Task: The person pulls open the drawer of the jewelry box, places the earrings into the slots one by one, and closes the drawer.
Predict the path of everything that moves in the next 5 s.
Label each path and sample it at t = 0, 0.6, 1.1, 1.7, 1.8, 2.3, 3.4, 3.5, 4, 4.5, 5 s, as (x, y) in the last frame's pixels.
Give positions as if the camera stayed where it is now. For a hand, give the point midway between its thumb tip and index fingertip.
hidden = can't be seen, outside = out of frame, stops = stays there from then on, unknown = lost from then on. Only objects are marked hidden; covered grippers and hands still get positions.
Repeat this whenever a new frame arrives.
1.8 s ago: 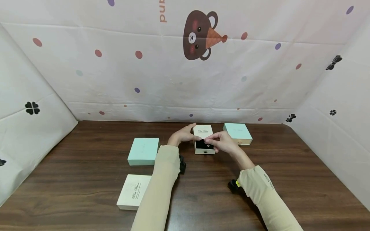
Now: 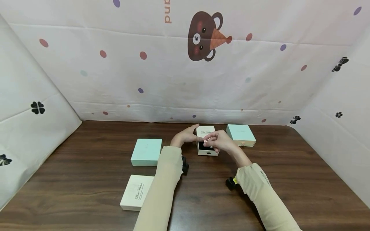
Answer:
right hand: (205, 143) (204, 143) (204, 144) (203, 145) (203, 145) (203, 147) (204, 149) (205, 148) (206, 147) (215, 147) (218, 150)

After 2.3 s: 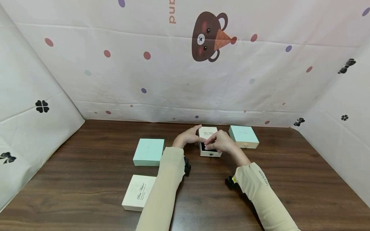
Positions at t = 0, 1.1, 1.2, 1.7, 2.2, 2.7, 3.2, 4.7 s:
right hand: (206, 148) (207, 150) (207, 149) (208, 148) (218, 148) (221, 151) (221, 152) (220, 146)

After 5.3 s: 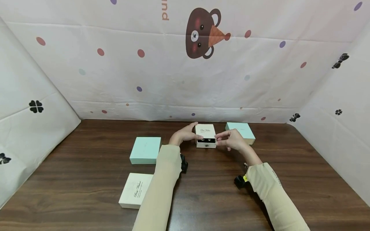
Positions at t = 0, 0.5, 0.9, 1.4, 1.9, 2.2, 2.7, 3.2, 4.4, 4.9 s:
right hand: (217, 141) (216, 140) (216, 139) (216, 139) (216, 139) (215, 139) (219, 138) (235, 136) (246, 145) (245, 146)

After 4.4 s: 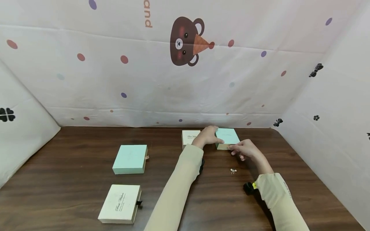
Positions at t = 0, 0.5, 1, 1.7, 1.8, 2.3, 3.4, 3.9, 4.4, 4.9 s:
right hand: (232, 150) (231, 151) (232, 155) (233, 159) (233, 159) (235, 162) (236, 165) (236, 171) (236, 172) (240, 171)

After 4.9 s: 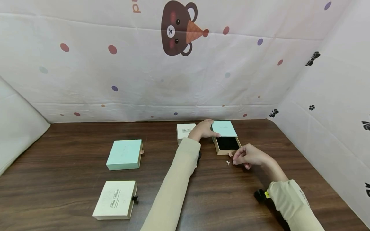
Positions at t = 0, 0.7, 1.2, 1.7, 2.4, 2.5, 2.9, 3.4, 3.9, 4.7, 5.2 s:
small gold and pearl stud earring: (234, 162) (231, 154) (233, 147) (232, 145) (227, 144) (227, 144) (225, 144) (224, 145) stops
right hand: (236, 164) (236, 155) (235, 147) (233, 146) (229, 145) (228, 145) (227, 145) stops

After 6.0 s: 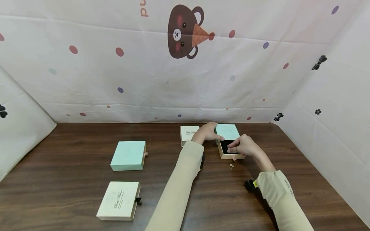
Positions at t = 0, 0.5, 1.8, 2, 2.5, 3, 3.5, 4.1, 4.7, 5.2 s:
right hand: (230, 150) (231, 150) (235, 156) (235, 159) (234, 163) (233, 167) (234, 171) (237, 172) (237, 173) (235, 170)

